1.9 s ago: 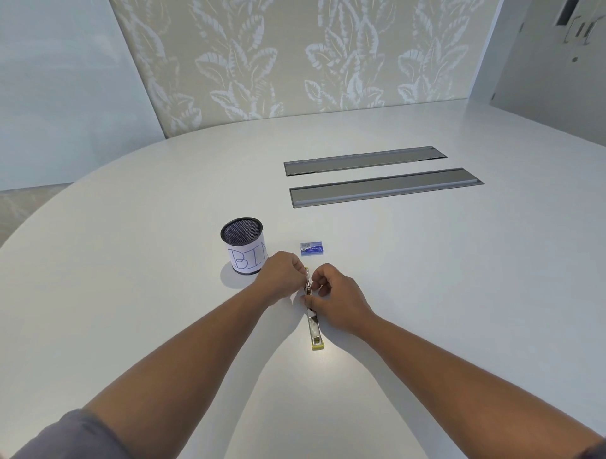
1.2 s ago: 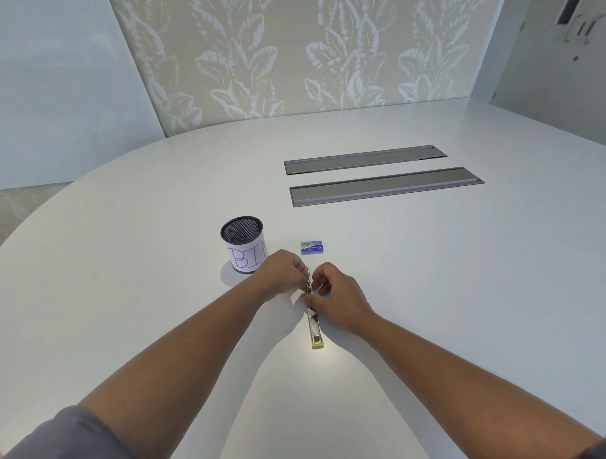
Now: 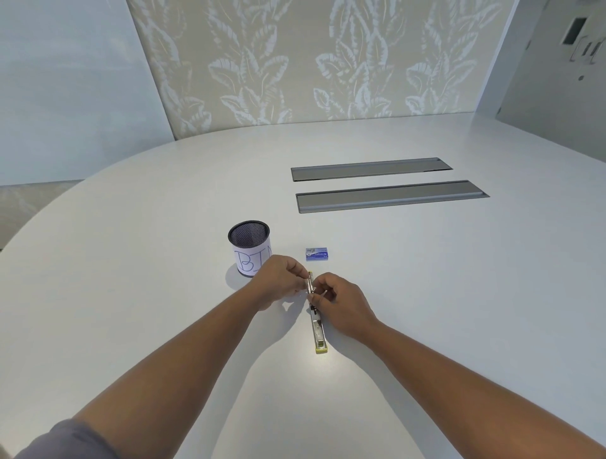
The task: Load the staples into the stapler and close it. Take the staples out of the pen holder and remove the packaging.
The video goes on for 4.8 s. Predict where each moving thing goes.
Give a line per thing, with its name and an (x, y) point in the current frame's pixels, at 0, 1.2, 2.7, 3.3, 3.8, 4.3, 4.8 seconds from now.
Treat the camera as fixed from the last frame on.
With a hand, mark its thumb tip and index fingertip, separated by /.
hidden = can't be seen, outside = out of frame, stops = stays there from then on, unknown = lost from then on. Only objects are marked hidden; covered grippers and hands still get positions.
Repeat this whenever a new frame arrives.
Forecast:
left hand: (305, 286)/(305, 282) (243, 223)/(245, 218) (276, 230)/(291, 223) (306, 258)/(308, 250) (319, 258)/(312, 240) (316, 260)/(313, 250) (313, 260)/(312, 251)
right hand: (311, 297)/(313, 293) (250, 221)/(251, 219) (307, 238)/(296, 237) (338, 266)/(333, 256) (327, 257)/(328, 244) (326, 260)/(325, 251) (330, 255)/(327, 249)

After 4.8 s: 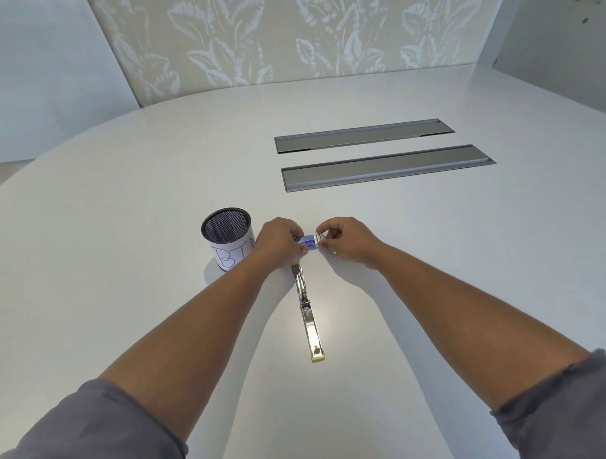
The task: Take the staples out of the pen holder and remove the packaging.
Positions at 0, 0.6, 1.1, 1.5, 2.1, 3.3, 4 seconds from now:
right hand: (322, 243)/(319, 235) (323, 237)/(320, 239) (319, 238)/(320, 235) (321, 239)/(320, 238) (321, 262)/(320, 259) (324, 240)/(320, 240) (320, 242)/(317, 239)

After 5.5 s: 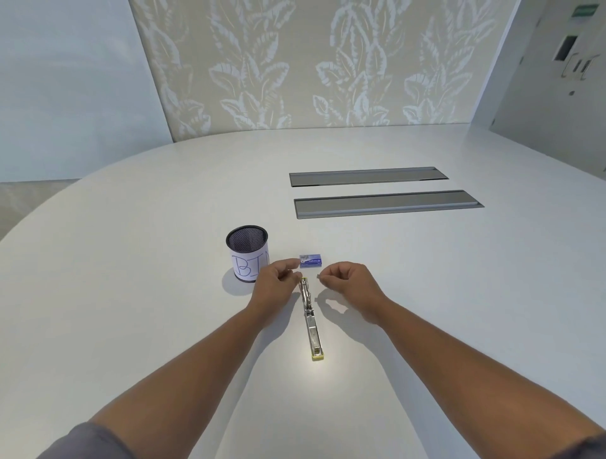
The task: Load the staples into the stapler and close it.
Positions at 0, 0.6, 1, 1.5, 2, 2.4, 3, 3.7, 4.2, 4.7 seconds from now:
small strip of metal staples: (319, 276) (309, 271) (304, 273) (304, 282) hidden hidden hidden hidden hidden hidden
left hand: (298, 274)/(300, 263) (311, 276)/(314, 269) (306, 273)/(306, 272) (306, 277)/(307, 277) (304, 288)/(306, 290) (307, 295)/(306, 290) (298, 296)/(298, 284) (298, 290)/(299, 283) (301, 291)/(300, 287) (301, 284)/(301, 287)
right hand: (321, 280)/(321, 281) (311, 270)/(309, 274) (321, 285)/(314, 283) (309, 308)/(307, 302) (310, 308)/(306, 303) (311, 308)/(307, 303) (311, 309)/(308, 304) (308, 297)/(308, 293) (309, 299)/(302, 302) (307, 312)/(306, 290)

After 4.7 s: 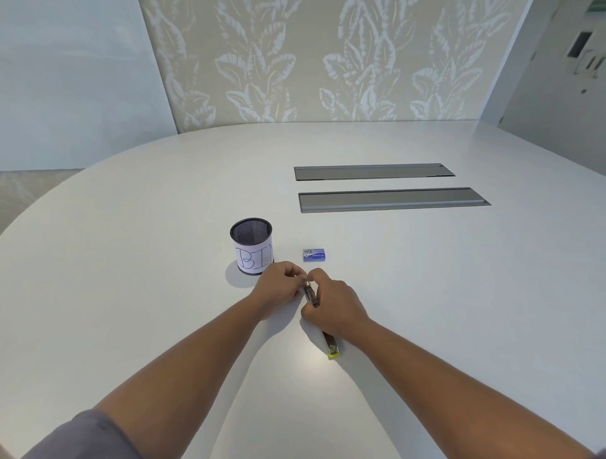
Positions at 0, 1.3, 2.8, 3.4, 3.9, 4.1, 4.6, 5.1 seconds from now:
yellow and silver stapler: (315, 305) (313, 277) (313, 261) (311, 265) (311, 271) (311, 270) (317, 252) (316, 274)
left hand: (305, 277)/(305, 280) (300, 259)/(291, 252) (309, 225)/(296, 252) (300, 240)/(293, 258) (299, 243)/(292, 259) (306, 237)/(295, 260) (312, 262)/(313, 240) (302, 290)/(305, 262)
right hand: (310, 306)/(309, 284) (328, 277)/(328, 264) (301, 264)/(313, 261) (300, 267)/(320, 273) (300, 270)/(321, 279) (298, 270)/(319, 279) (307, 258)/(312, 261) (322, 285)/(317, 267)

